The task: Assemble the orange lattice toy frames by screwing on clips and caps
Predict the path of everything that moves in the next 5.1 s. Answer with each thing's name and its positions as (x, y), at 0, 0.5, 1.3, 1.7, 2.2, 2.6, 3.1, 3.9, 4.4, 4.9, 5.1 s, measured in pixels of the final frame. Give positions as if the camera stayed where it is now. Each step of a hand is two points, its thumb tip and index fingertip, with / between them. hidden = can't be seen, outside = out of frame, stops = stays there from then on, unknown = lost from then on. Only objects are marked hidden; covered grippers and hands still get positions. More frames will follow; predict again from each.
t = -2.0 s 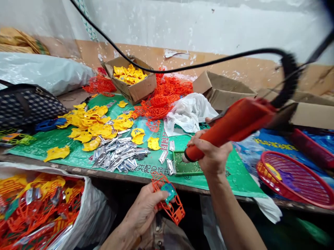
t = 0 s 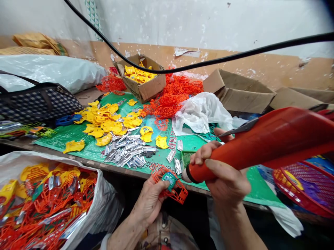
orange electric screwdriver: (264, 142) (257, 143) (266, 144) (264, 144) (262, 145) (260, 148) (255, 149) (259, 137) (224, 130) stops
left hand: (171, 181)/(168, 170) (172, 182)/(170, 172) (168, 182)/(169, 176) (167, 182)/(168, 176) (169, 181)/(167, 175) (171, 181)/(170, 175) (172, 182)/(171, 176) (172, 181)/(172, 177) stops
right hand: (206, 159)/(219, 135) (204, 158)/(216, 135) (219, 155)/(226, 136) (220, 157)/(227, 139) (212, 158)/(225, 136) (205, 161)/(218, 142) (201, 161)/(216, 141) (207, 146)/(217, 139) (196, 138)/(200, 138) stops

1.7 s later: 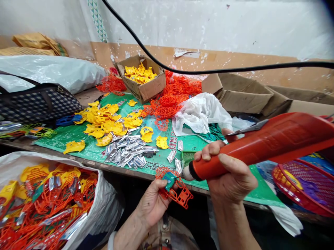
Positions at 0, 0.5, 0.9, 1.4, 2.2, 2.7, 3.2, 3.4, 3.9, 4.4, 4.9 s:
orange electric screwdriver: (264, 144) (263, 144) (260, 147) (255, 149) (259, 137) (224, 130) (224, 132) (223, 132) (226, 130) (284, 118) (262, 126)
orange lattice frame with teal cap: (173, 185) (171, 184) (170, 184) (170, 183) (169, 185) (171, 186) (170, 184) (170, 184) (169, 183) (175, 166) (172, 165)
left hand: (168, 182)/(169, 176) (169, 181)/(168, 175) (172, 181)/(171, 175) (173, 182)/(172, 176) (172, 181)/(172, 177) (172, 182)/(173, 180) (172, 180)/(171, 178) (172, 181)/(172, 178) (172, 180)/(171, 177) (179, 161)/(177, 160) (175, 159)/(175, 156)
right hand: (221, 157)/(228, 138) (213, 158)/(225, 136) (206, 161)/(219, 142) (202, 160)/(216, 141) (208, 146)/(218, 139) (197, 138)/(200, 138) (196, 140)/(200, 140) (196, 140)/(200, 139) (197, 139)/(201, 138) (226, 132)/(237, 123) (212, 143)/(224, 128)

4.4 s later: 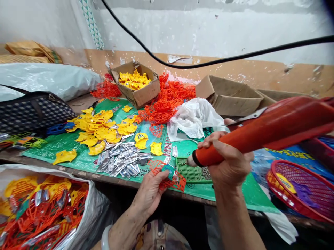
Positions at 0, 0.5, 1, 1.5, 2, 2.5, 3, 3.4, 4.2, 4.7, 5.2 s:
orange electric screwdriver: (266, 130) (243, 138) (233, 134) (231, 134) (235, 135) (236, 134) (249, 128) (216, 128) (215, 121) (213, 121) (212, 121)
orange lattice frame with teal cap: (168, 175) (165, 174) (165, 172) (166, 172) (167, 172) (168, 170) (166, 161) (159, 145) (155, 152) (159, 159) (160, 160)
left hand: (171, 170)/(170, 168) (168, 167)/(168, 164) (168, 166)/(167, 164) (171, 168)/(169, 164) (173, 173)/(170, 166) (175, 171)/(173, 163) (172, 162)/(168, 157) (166, 145)/(160, 143) (160, 153)/(158, 148) (166, 161)/(164, 153) (167, 162)/(165, 154)
right hand: (214, 142)/(224, 133) (200, 154)/(211, 139) (191, 150)/(201, 134) (191, 149)/(201, 132) (195, 151)/(204, 134) (195, 151)/(205, 132) (206, 144)/(215, 130) (179, 139)/(184, 141) (185, 135)/(192, 132) (184, 137)/(192, 126) (182, 139)/(189, 132)

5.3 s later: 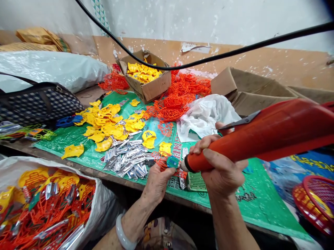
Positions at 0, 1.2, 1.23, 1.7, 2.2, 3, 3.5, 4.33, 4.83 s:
orange electric screwdriver: (261, 135) (253, 137) (256, 136) (252, 139) (243, 134) (254, 95) stops
orange lattice frame with teal cap: (172, 165) (170, 166) (169, 166) (168, 186) (168, 207) (150, 195) (152, 198) (162, 207) (166, 211)
silver clip: (176, 164) (176, 164) (176, 164) (176, 164) (176, 164) (175, 167) (174, 169) (173, 178) (173, 187)
left hand: (179, 168)/(177, 158) (173, 162)/(172, 160) (172, 162)/(171, 160) (164, 179)/(168, 167) (166, 202)/(171, 189) (143, 180)/(148, 176) (144, 180)/(150, 177) (165, 187)/(167, 177) (169, 189)/(169, 181)
right hand: (205, 150)/(214, 145) (201, 150)/(210, 137) (203, 149)/(212, 137) (206, 152)/(213, 152) (213, 143)/(222, 139) (166, 154)/(161, 153) (179, 167)/(174, 165) (172, 184)/(168, 169) (176, 185)/(174, 173)

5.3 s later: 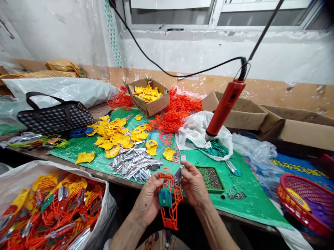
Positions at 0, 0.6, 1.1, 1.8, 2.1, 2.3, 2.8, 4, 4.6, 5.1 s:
orange lattice frame with teal cap: (169, 199) (166, 190) (180, 185) (176, 184) (175, 182) (178, 183) (177, 188) (176, 193) (177, 184) (178, 184)
silver clip: (178, 175) (171, 191) (181, 188) (177, 186) (176, 189) (178, 195) (180, 206) (180, 215) hidden hidden
left hand: (166, 180)/(165, 175) (161, 173)/(158, 169) (164, 182)/(164, 169) (173, 186)/(179, 190) (172, 190)/(179, 192) (173, 196)/(180, 194) (175, 210)/(177, 201) (174, 211)/(178, 206) (166, 199)/(171, 197) (167, 199)/(173, 199)
right hand: (180, 170)/(180, 163) (169, 186)/(172, 172) (178, 185)/(178, 186) (183, 190)/(183, 186) (182, 191)/(181, 187) (188, 196)/(185, 193) (192, 208)/(188, 205) (189, 210)/(183, 205) (186, 203)/(181, 199) (187, 201)/(181, 198)

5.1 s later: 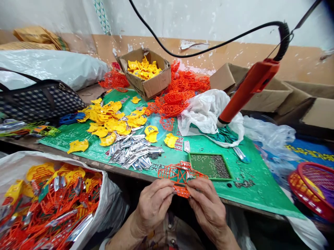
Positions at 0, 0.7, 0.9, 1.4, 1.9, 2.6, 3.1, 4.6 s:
orange electric screwdriver: (247, 92) (247, 92) (247, 92) (247, 92) (247, 92) (233, 112) (234, 125) (288, 126)
orange lattice frame with teal cap: (181, 176) (181, 183) (181, 185) (180, 194) (173, 196) (171, 188) (178, 183) (180, 181)
silver clip: hidden hidden hidden (187, 212) (171, 185) (171, 178) (177, 176) (182, 176)
left hand: (169, 192)/(176, 194) (178, 201)/(183, 205) (177, 205)/(184, 207) (178, 213)/(180, 227) (176, 189)/(178, 190) (176, 181)/(176, 174) (184, 182)/(186, 173) (189, 182)/(192, 175)
right hand: (191, 194)/(185, 192) (190, 201)/(185, 200) (191, 204)/(186, 204) (189, 218)/(189, 210) (250, 132)/(280, 116) (206, 124)/(209, 112) (206, 136)/(208, 134) (213, 151)/(222, 123)

